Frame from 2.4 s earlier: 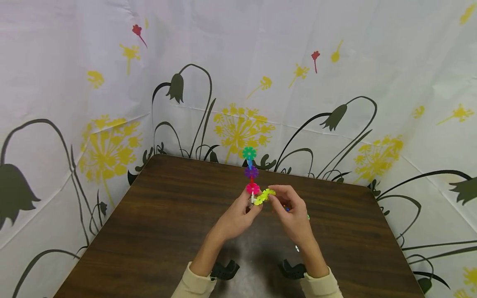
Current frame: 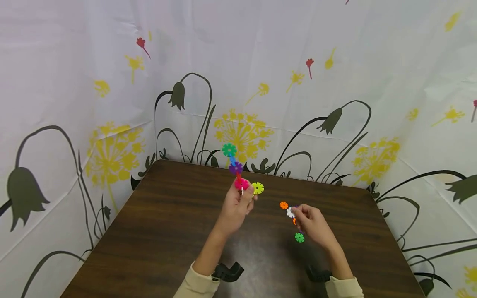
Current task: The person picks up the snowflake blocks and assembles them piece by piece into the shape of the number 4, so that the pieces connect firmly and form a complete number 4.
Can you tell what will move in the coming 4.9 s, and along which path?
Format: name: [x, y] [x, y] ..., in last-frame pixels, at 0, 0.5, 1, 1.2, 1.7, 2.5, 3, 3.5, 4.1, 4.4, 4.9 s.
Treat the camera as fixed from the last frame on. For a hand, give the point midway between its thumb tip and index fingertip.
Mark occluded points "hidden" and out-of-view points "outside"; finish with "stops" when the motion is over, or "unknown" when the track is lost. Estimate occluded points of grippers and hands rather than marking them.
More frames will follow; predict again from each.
multicolored snowflake block assembly: [241, 178] [256, 184] [259, 187] [258, 187] [253, 185] [224, 176] [218, 175] [225, 179] [230, 181] [235, 180] [253, 184]
white snowflake block: [291, 213] [290, 190] [280, 191] [276, 192] [267, 189] [245, 176] [242, 175] [249, 183] [253, 184] [258, 186] [277, 196]
green snowflake block: [300, 238] [300, 238] [300, 238] [300, 238] [300, 238] [300, 238] [300, 238] [297, 238] [292, 238] [292, 221] [292, 192]
left hand: [244, 188] [257, 194] [256, 196] [255, 195] [250, 193] [228, 183] [223, 181] [229, 187] [234, 185] [240, 187] [253, 193]
right hand: [283, 213] [283, 192] [274, 193] [270, 194] [263, 191] [285, 219] [289, 237] [287, 238] [284, 235] [283, 219] [280, 190]

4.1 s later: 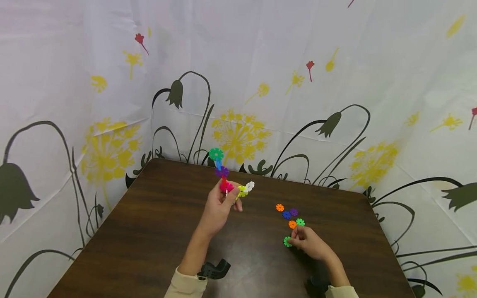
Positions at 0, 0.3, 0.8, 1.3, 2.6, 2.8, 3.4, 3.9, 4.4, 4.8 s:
multicolored snowflake block assembly: [227, 182] [232, 182] [250, 186] [254, 190] [241, 185] [245, 185] [239, 188] [238, 190] [239, 186] [243, 187]
white snowflake block: [250, 186] [254, 188] [270, 197] [273, 199] [258, 188] [264, 188] [259, 188] [258, 187] [257, 186] [260, 190]
green snowflake block: [288, 242] [288, 225] [293, 197] [293, 198] [266, 183] [271, 181] [264, 180] [262, 177] [263, 178] [267, 183]
orange snowflake block: [279, 208] [279, 208] [279, 208] [279, 208] [279, 208] [279, 208] [277, 208] [274, 190] [279, 177] [276, 178]
left hand: [231, 187] [236, 189] [250, 196] [254, 199] [242, 187] [245, 189] [244, 189] [244, 186] [243, 189] [246, 191]
right hand: [280, 238] [280, 222] [278, 193] [274, 193] [276, 204] [274, 206] [270, 208] [266, 192] [272, 182] [270, 182]

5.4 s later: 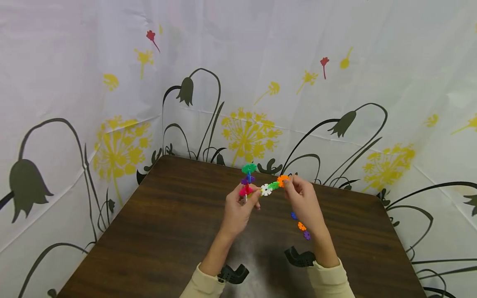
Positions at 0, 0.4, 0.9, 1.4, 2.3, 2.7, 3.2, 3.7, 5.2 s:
multicolored snowflake block assembly: [253, 187] [253, 189] [241, 185] [239, 181] [243, 183] [248, 186] [251, 188] [254, 188] [250, 191]
white snowflake block: [266, 190] [266, 192] [256, 184] [256, 181] [259, 185] [265, 186] [266, 191] [269, 192] [264, 191]
green snowflake block: [274, 185] [273, 187] [262, 179] [260, 176] [265, 179] [271, 182] [273, 186] [276, 188] [268, 184]
orange snowflake block: [282, 180] [281, 182] [271, 172] [268, 170] [274, 173] [280, 176] [283, 181] [285, 182] [276, 177]
orange snowflake block: [302, 226] [302, 226] [302, 226] [302, 226] [299, 221] [301, 189] [295, 175] [294, 175] [282, 171]
left hand: [252, 190] [253, 192] [244, 186] [241, 183] [247, 185] [250, 187] [252, 192] [253, 192] [251, 187]
right hand: [276, 187] [274, 188] [288, 192] [293, 219] [292, 219] [293, 189] [290, 175] [288, 174] [270, 172]

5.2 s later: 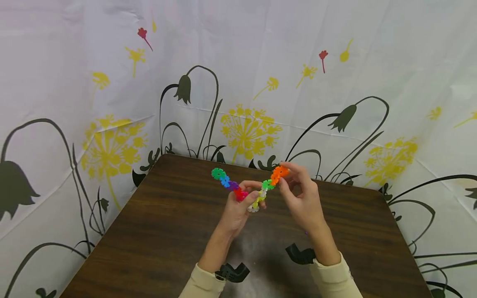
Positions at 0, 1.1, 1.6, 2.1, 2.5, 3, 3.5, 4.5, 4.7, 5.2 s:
multicolored snowflake block assembly: [250, 192] [239, 190] [240, 190] [243, 191] [249, 191] [252, 188] [255, 190] [251, 192] [243, 188] [233, 187]
white snowflake block: [264, 192] [250, 189] [251, 190] [254, 191] [261, 191] [264, 188] [268, 190] [261, 193] [254, 189] hidden
green snowflake block: [268, 185] [252, 181] [252, 182] [255, 183] [263, 183] [266, 181] [271, 184] [263, 185] [256, 181] [245, 178]
orange snowflake block: [275, 178] [255, 174] [255, 175] [259, 176] [267, 177] [270, 175] [274, 178] [268, 180] [260, 175] [250, 173]
orange snowflake block: [281, 172] [257, 165] [259, 167] [262, 168] [271, 170] [274, 168] [279, 171] [274, 172] [265, 167] [254, 164]
dark blue snowflake block: [296, 211] [296, 211] [296, 209] [294, 211] [293, 195] [291, 184] [286, 187] [275, 188] [267, 184] [257, 180]
left hand: [250, 188] [239, 182] [240, 183] [243, 182] [251, 183] [254, 179] [258, 181] [251, 185] [244, 182] [234, 180]
right hand: [269, 172] [287, 208] [286, 208] [287, 209] [286, 196] [282, 188] [278, 191] [286, 192] [292, 198] [294, 205]

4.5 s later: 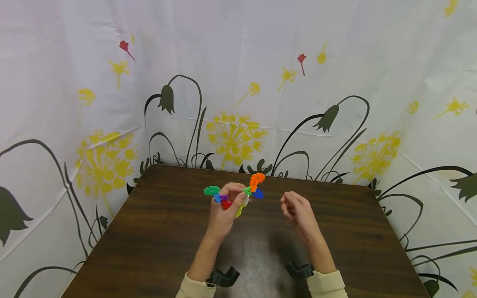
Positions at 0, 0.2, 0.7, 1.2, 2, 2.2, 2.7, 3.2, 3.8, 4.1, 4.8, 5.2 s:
multicolored snowflake block assembly: [236, 199] [228, 196] [217, 196] [215, 196] [220, 196] [223, 197] [233, 199] [234, 199] [236, 199] [237, 197] [243, 200] [243, 200]
white snowflake block: [247, 199] [239, 196] hidden hidden [232, 197] [235, 197] [244, 200] [245, 201] [246, 200] [247, 201] [250, 206] [249, 205]
green snowflake block: [248, 191] [241, 188] [229, 185] [229, 186] [233, 188] [237, 189] [246, 191] [247, 191] [248, 191] [249, 191] [255, 198] [255, 198]
orange snowflake block: [253, 185] [244, 181] [233, 180] [233, 180] [237, 181] [240, 182] [250, 183] [249, 183] [251, 184] [252, 183] [262, 191] [261, 192]
orange snowflake block: [258, 178] [248, 173] [237, 171] [236, 171] [240, 173] [244, 173] [253, 176] [252, 174] [253, 175] [256, 175] [268, 184] [267, 185]
dark blue snowflake block: [258, 195] [250, 191] [240, 188] [239, 188] [243, 190] [246, 192] [256, 195] [257, 195] [258, 195] [259, 195] hidden hidden
purple snowflake block: [294, 211] [294, 211] [294, 211] [296, 211] [290, 196] [291, 190] [280, 191] [268, 195] [266, 195] [266, 196] [265, 207] [264, 208]
left hand: [236, 193] [228, 190] [218, 188] [217, 188] [221, 190] [225, 190] [233, 192] [233, 191] [235, 193] [237, 192] [241, 200] [240, 200]
right hand: [273, 196] [281, 201] [285, 208] [286, 210] [283, 194] [285, 189] [273, 191] [262, 195] [260, 196] [261, 198] [290, 213] [293, 219]

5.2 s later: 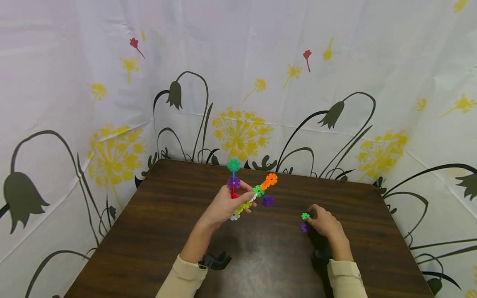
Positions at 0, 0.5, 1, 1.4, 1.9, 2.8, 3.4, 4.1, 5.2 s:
multicolored snowflake block assembly: [247, 193] [251, 194] [254, 200] [255, 205] [255, 208] [251, 205] [252, 203] [235, 185] [243, 187]
white snowflake block: [253, 199] [255, 201] [258, 207] [258, 213] [258, 216] [254, 211] [255, 209] [239, 191] [246, 195]
green snowflake block: [259, 191] [261, 194] [266, 202] [267, 208] [267, 212] [262, 207] [263, 205] [245, 184] [253, 190]
orange snowflake block: [265, 185] [269, 189] [275, 198] [276, 205] [276, 209] [268, 202] [269, 200] [252, 179] [261, 187]
orange snowflake block: [271, 179] [276, 185] [284, 194] [285, 200] [286, 205] [277, 198] [278, 195] [259, 174] [270, 184]
dark blue snowflake block: hidden hidden [271, 212] [271, 218] [271, 223] [265, 217] [267, 215] hidden hidden
purple snowflake block: [268, 201] [269, 205] [275, 219] [275, 226] [274, 232] [270, 227] [273, 225] [253, 195] [258, 203]
green snowflake block: [306, 216] [303, 216] [285, 206] [264, 195] [262, 200] [255, 196] [258, 195] [240, 178] [250, 183]
left hand: [244, 193] [247, 196] [251, 201] [251, 206] [253, 209] [248, 205] [250, 203] [231, 183] [239, 188]
right hand: [297, 215] [295, 214] [274, 191] [256, 191] [254, 193] [249, 198] [254, 197] [293, 224] [294, 216]

